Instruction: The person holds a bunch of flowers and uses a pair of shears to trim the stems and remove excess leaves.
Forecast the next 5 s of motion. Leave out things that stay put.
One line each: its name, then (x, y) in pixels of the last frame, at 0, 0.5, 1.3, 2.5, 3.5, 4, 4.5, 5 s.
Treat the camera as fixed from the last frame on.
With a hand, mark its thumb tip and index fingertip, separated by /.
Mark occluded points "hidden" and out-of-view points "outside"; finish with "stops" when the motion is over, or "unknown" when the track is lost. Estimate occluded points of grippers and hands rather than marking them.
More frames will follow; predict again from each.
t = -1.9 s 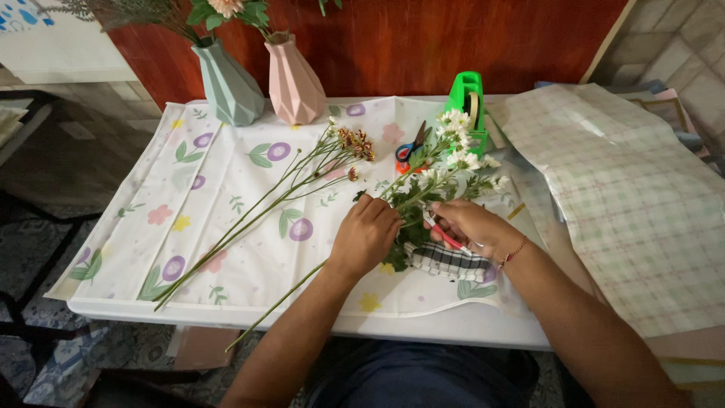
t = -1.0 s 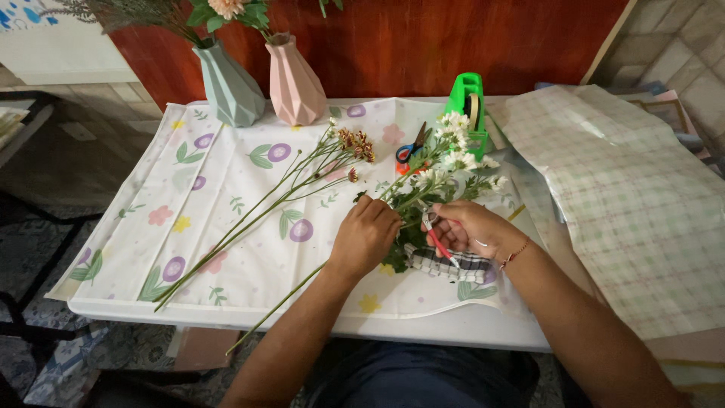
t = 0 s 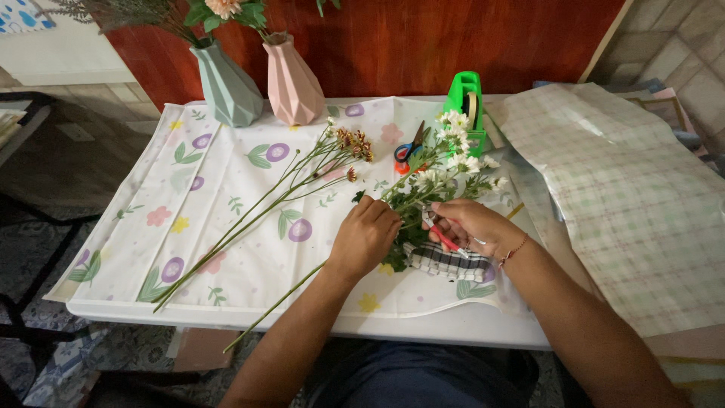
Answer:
white flower bunch: (436, 179) (432, 176) (437, 179) (433, 177) (435, 178) (433, 169) (429, 169) (440, 164)
left hand: (401, 220)/(395, 220) (397, 219)/(391, 221) (401, 221)/(395, 223) (397, 220)/(393, 220) (401, 219)/(395, 220) (392, 213)/(390, 212) (376, 221)/(380, 203) (377, 214)/(383, 208)
right hand: (434, 204)/(428, 223) (434, 207)/(427, 224) (432, 205)/(426, 219) (431, 208)/(422, 228) (432, 202)/(425, 217) (446, 196)/(437, 217) (445, 214)/(431, 233) (430, 212)/(415, 226)

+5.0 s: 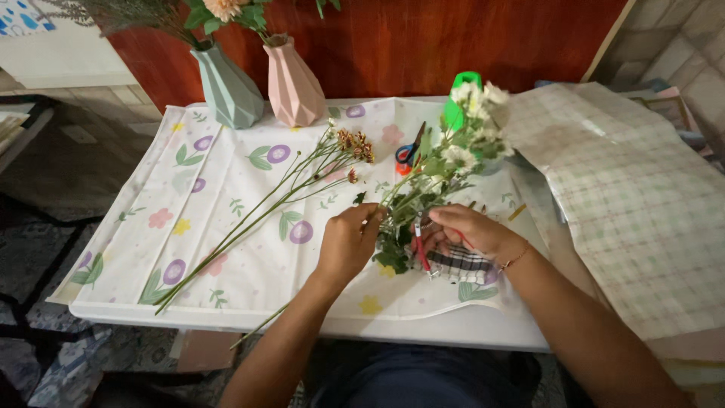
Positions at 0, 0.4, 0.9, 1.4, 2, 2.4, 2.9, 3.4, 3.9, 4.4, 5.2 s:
white flower bunch: (439, 167) (434, 170) (437, 176) (441, 181) (436, 176) (438, 177) (442, 181) stops
left hand: (377, 217)/(383, 211) (373, 215)/(378, 211) (384, 224)/(383, 215) (388, 216)/(385, 231) (389, 216)/(385, 215) (392, 221)/(387, 217) (392, 222)/(391, 224) (387, 217)/(385, 217) (393, 223)/(391, 225) stops
right hand: (430, 215)/(415, 229) (427, 217)/(422, 235) (425, 216)/(417, 233) (423, 217)/(418, 229) (426, 226)/(427, 252) (423, 220)/(415, 241) (419, 223)/(417, 245) (419, 225)/(414, 245) (417, 228)/(413, 249) (420, 232)/(419, 254) (417, 232)/(419, 252)

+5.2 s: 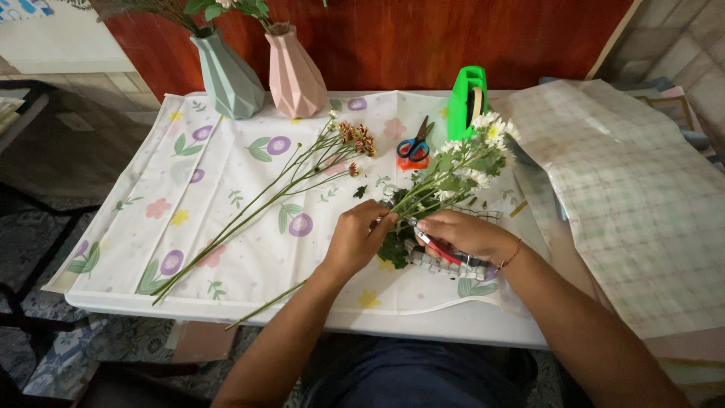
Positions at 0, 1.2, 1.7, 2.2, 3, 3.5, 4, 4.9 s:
white flower bunch: (445, 176) (427, 159) (428, 161) (428, 159) (429, 163) stops
red-handled shears: (432, 243) (433, 223) (437, 211) (449, 196) (415, 246) stops
left hand: (391, 214)/(389, 217) (376, 217)/(366, 179) (380, 219)/(373, 191) (376, 215)/(377, 211) (380, 209)/(378, 206) (384, 216)/(384, 216) (387, 216)/(387, 217) (382, 212)/(384, 214)
right hand: (419, 225)/(420, 246) (438, 206)/(427, 217) (447, 192)/(436, 203) (464, 179)/(445, 190) (420, 227)/(406, 234) (417, 221)/(405, 237) (416, 219)/(404, 239) (418, 221)/(410, 243)

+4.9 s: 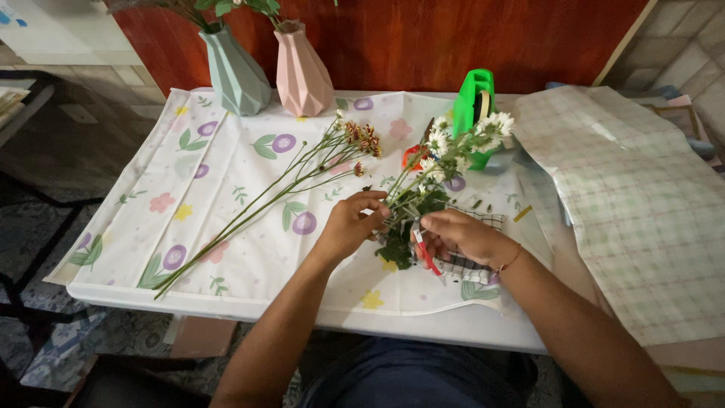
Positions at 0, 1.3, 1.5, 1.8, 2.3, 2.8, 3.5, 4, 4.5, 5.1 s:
red-handled shears: (423, 244) (420, 243) (422, 244) (428, 248) (432, 238) (437, 239) (432, 244) stops

